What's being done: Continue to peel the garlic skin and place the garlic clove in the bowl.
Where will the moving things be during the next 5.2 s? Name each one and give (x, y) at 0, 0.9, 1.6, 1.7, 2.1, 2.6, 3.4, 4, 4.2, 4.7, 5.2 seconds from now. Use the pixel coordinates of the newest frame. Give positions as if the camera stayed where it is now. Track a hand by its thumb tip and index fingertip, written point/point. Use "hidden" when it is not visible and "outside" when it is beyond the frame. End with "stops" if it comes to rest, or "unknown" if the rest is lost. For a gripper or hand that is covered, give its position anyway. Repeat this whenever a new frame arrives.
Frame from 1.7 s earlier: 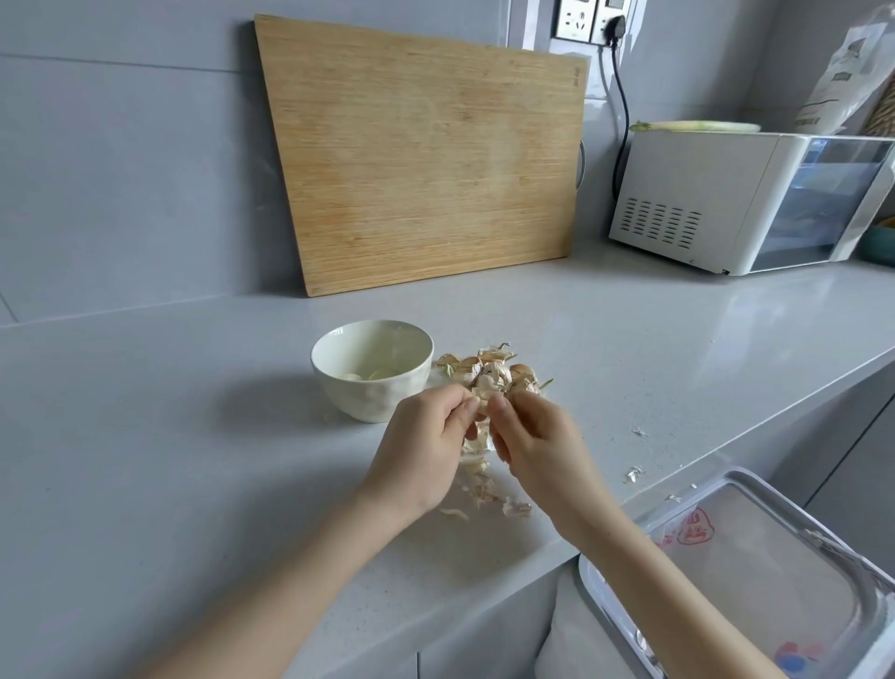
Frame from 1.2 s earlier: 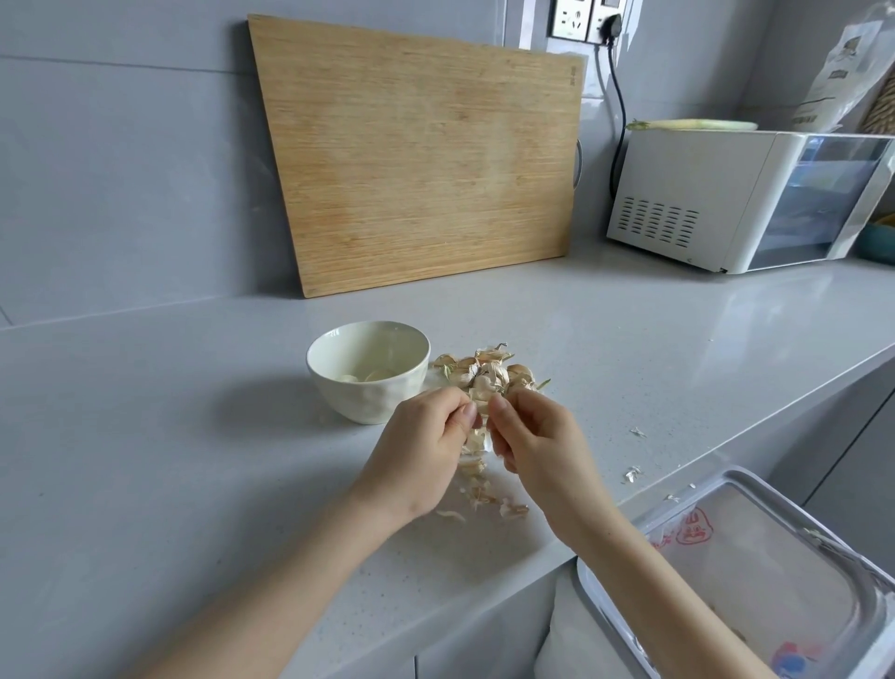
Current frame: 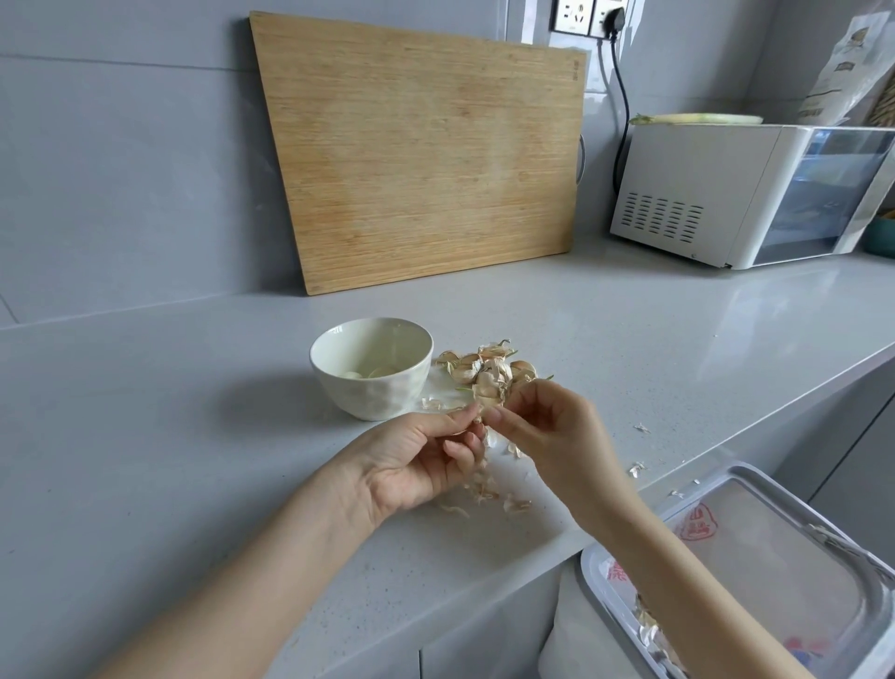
left hand: (484, 416)/(497, 420) (479, 412)/(472, 417) (473, 405)/(476, 404) (474, 406)/(476, 406) (476, 408)/(480, 407) (481, 405)/(490, 405) (488, 424)/(488, 409) (482, 424)/(482, 406) (489, 424)/(485, 406) (486, 427)/(484, 422) (484, 426)/(481, 422)
right hand: (479, 409)/(506, 424) (482, 410)/(476, 427) (496, 411)/(500, 433) (489, 415)/(485, 427) (490, 410)/(484, 426) (498, 406)/(497, 429) (519, 396)/(524, 421) (507, 394)/(503, 430) (486, 390)/(499, 434) (495, 400)/(483, 432) (506, 394)/(506, 435)

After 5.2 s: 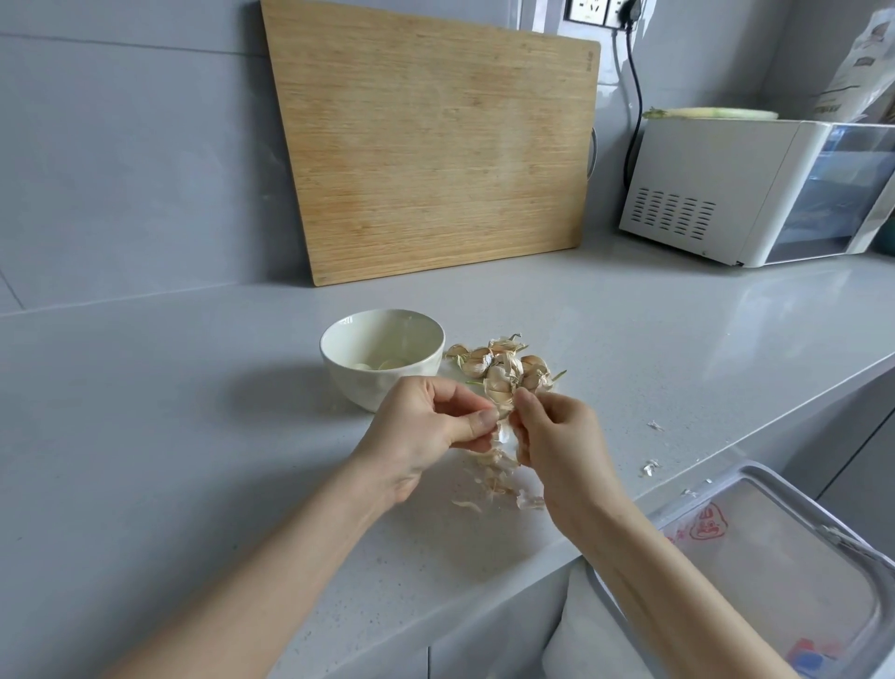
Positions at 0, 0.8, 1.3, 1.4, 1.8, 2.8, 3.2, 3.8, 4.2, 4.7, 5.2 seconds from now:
small slender garlic clove: (505, 410) (499, 402) (486, 393) (485, 392) (497, 402) (502, 397) (505, 391) (502, 408) (499, 409) (499, 405) (492, 404)
left hand: (497, 420)/(496, 416) (496, 411)/(496, 401) (490, 392)/(493, 403) (490, 391)/(493, 404) (494, 407)/(493, 407) (497, 404)/(499, 393) (499, 403)/(498, 385) (500, 394)/(483, 414) (474, 370)/(474, 411) (501, 393)/(521, 425) (495, 404)/(501, 421)
right hand: (520, 388)/(520, 430) (511, 403)/(513, 427) (525, 411)/(526, 432) (528, 405)/(527, 427) (508, 395)/(505, 417) (522, 414)/(505, 410) (510, 397)/(498, 402) (507, 410)/(501, 419) (509, 415)/(495, 409) (509, 417)/(501, 402) (499, 410)/(493, 402)

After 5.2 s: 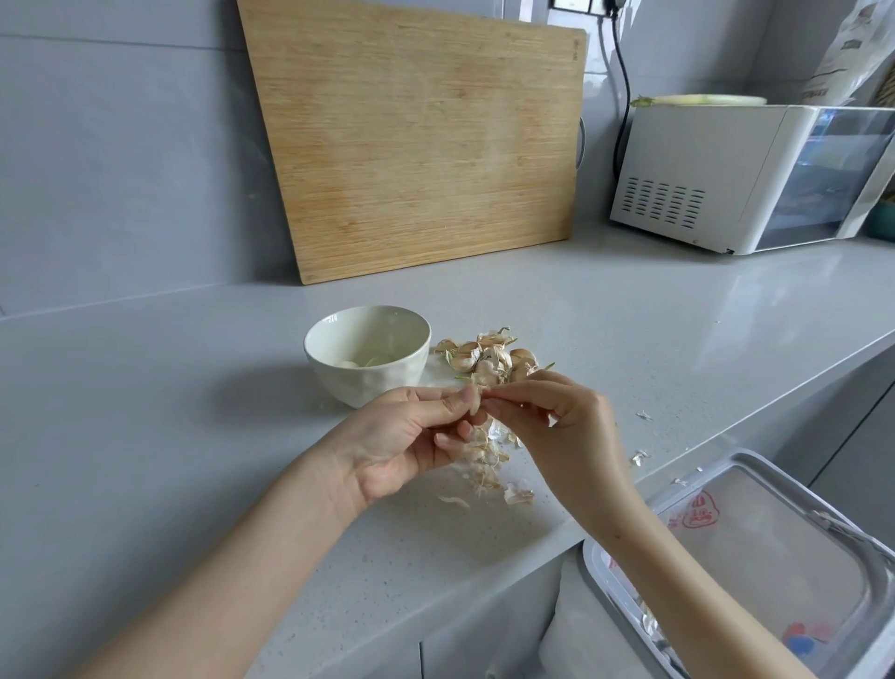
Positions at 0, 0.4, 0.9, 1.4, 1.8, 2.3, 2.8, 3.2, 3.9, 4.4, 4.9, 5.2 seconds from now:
small slender garlic clove: (477, 399) (466, 391) (469, 394) (469, 391) (465, 391) (476, 392) (484, 392) (472, 400) (487, 414) (496, 398) (486, 402) (485, 405)
left hand: (479, 399)/(485, 415) (469, 387)/(483, 394) (469, 393)/(479, 393) (469, 393)/(472, 400) (466, 389)/(479, 396) (468, 390)/(477, 388) (485, 381)/(474, 410) (472, 389)/(454, 428) (481, 393)/(451, 423) (458, 421)/(477, 395) (485, 382)/(486, 415) (493, 395)/(488, 416)
right hand: (484, 405)/(477, 397) (470, 401)/(468, 417) (475, 397)/(469, 419) (496, 391)/(496, 409) (496, 414)/(482, 414) (476, 398)/(472, 408) (482, 392)/(478, 430) (476, 401)/(488, 433) (482, 428)/(491, 451) (493, 416)/(493, 426) (482, 406)/(483, 427) (486, 411)/(477, 426)

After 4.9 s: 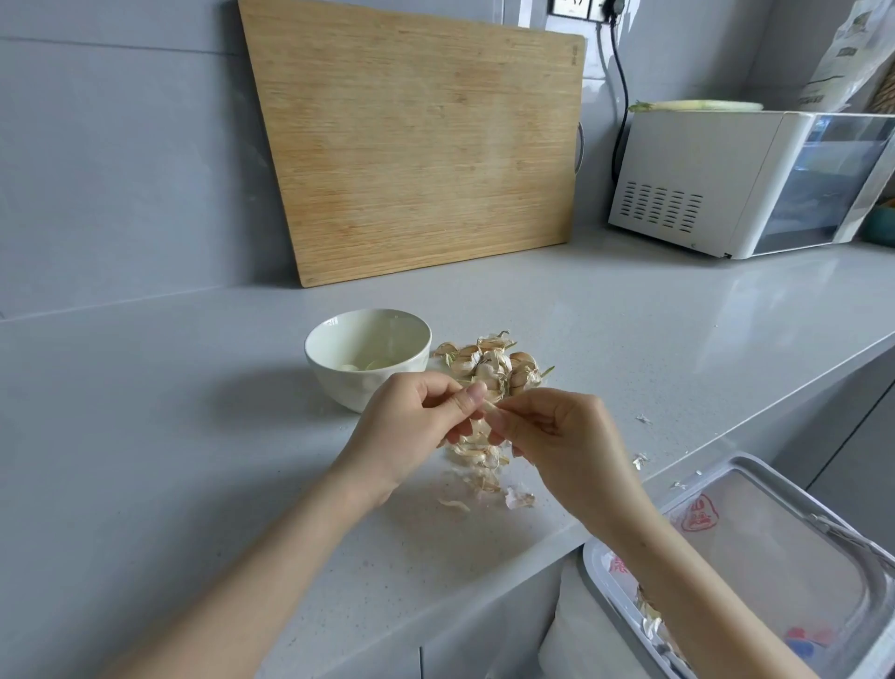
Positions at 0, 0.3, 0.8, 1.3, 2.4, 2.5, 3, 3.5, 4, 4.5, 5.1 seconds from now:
plump garlic clove: (488, 379) (488, 379) (488, 379) (488, 379) (488, 379) (488, 379) (483, 371) (472, 394) (469, 382) stops
left hand: (486, 385)/(487, 419) (494, 399)/(489, 419) (480, 385)/(478, 416) (496, 406)/(473, 433) (393, 342)/(377, 353) (391, 331)/(376, 342) (451, 380)/(450, 396) (468, 383)/(461, 403) (461, 368)/(463, 401) (481, 380)/(466, 386) (470, 389)/(464, 372)
right hand: (483, 410)/(484, 430) (487, 414)/(478, 430) (488, 400)/(479, 415) (513, 394)/(497, 412) (536, 376)/(523, 373) (517, 374)/(509, 371) (483, 408)/(484, 398) (482, 390)/(486, 401) (478, 380)/(452, 374) (479, 387)/(460, 368) (499, 369)/(486, 357)

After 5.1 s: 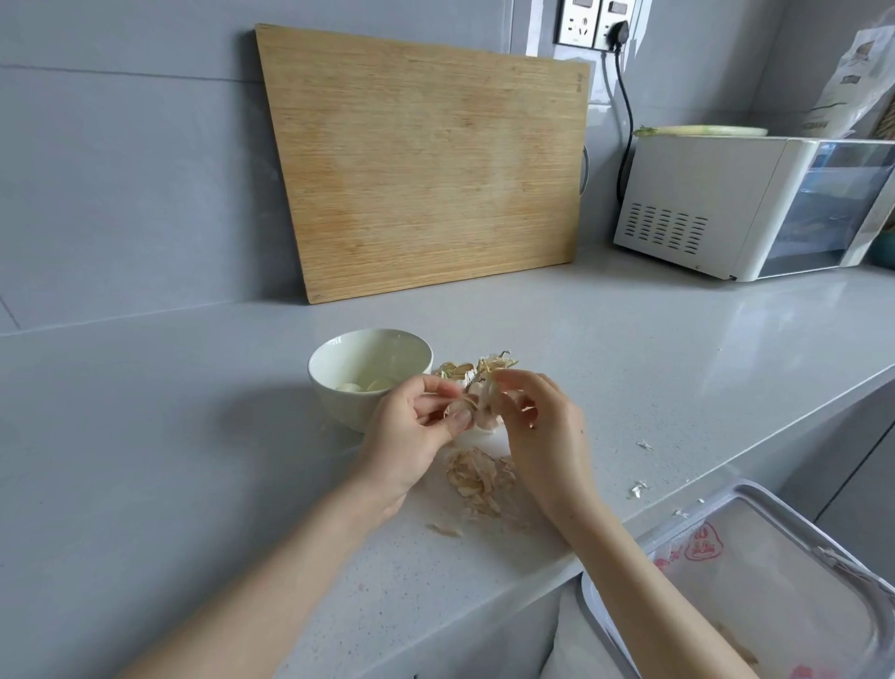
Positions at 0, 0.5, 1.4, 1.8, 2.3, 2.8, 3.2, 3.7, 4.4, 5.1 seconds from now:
plump garlic clove: (461, 407) (461, 404) (458, 401) (473, 407) (468, 417) (474, 425) (472, 431) (470, 431) (480, 429) (483, 439)
left hand: (469, 412)/(464, 394) (462, 404)/(464, 386) (452, 396)/(470, 384) (463, 391)/(478, 404) (468, 392)/(481, 416) (470, 394)/(483, 435) (471, 388)/(475, 440) (471, 392)/(479, 443) (474, 415)/(482, 416) (490, 424)/(492, 429)
right hand: (499, 392)/(487, 380) (479, 396)/(469, 396) (509, 406)/(529, 435) (496, 403)/(480, 399) (487, 402)/(482, 412) (497, 411)/(487, 416) (507, 429)/(495, 431) (493, 417)/(496, 436) (496, 442)/(517, 466) (502, 427)/(505, 452)

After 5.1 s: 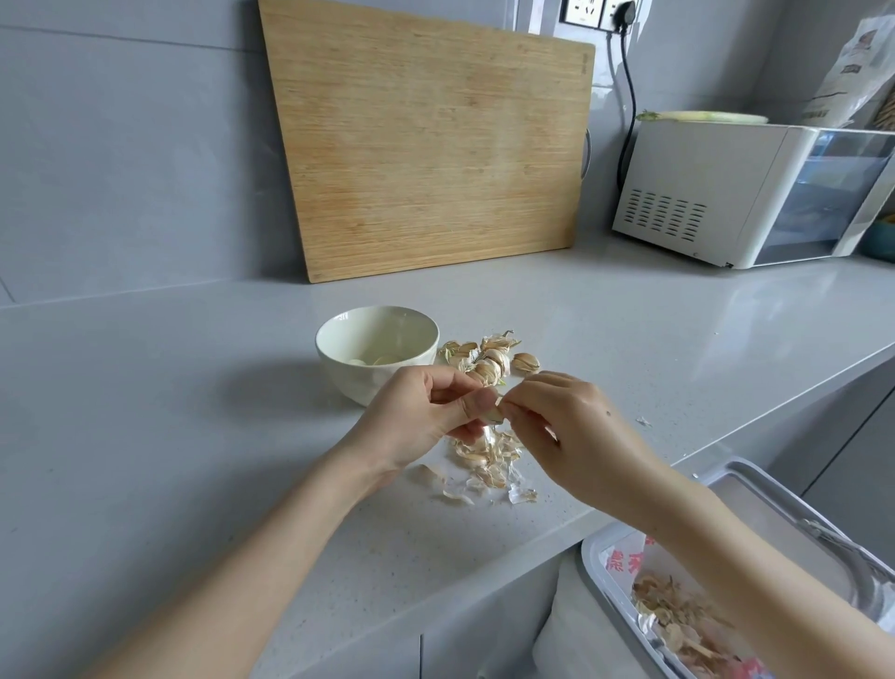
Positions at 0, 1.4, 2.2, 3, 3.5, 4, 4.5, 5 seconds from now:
plump garlic clove: (492, 410) (490, 402) (493, 413) (489, 401) (491, 392) (483, 389) (490, 389) (494, 391)
left hand: (500, 395)/(500, 402) (491, 401)/(483, 387) (494, 414)/(492, 398) (479, 385)/(489, 385) (478, 368)/(493, 374) (484, 364)/(498, 397) (483, 370)/(502, 398) (492, 394)/(504, 385)
right hand: (511, 399)/(512, 424) (503, 400)/(511, 434) (526, 394)/(544, 417) (477, 399)/(488, 435) (482, 409)/(497, 409) (488, 399)/(495, 407) (514, 383)/(513, 408) (533, 396)/(539, 417)

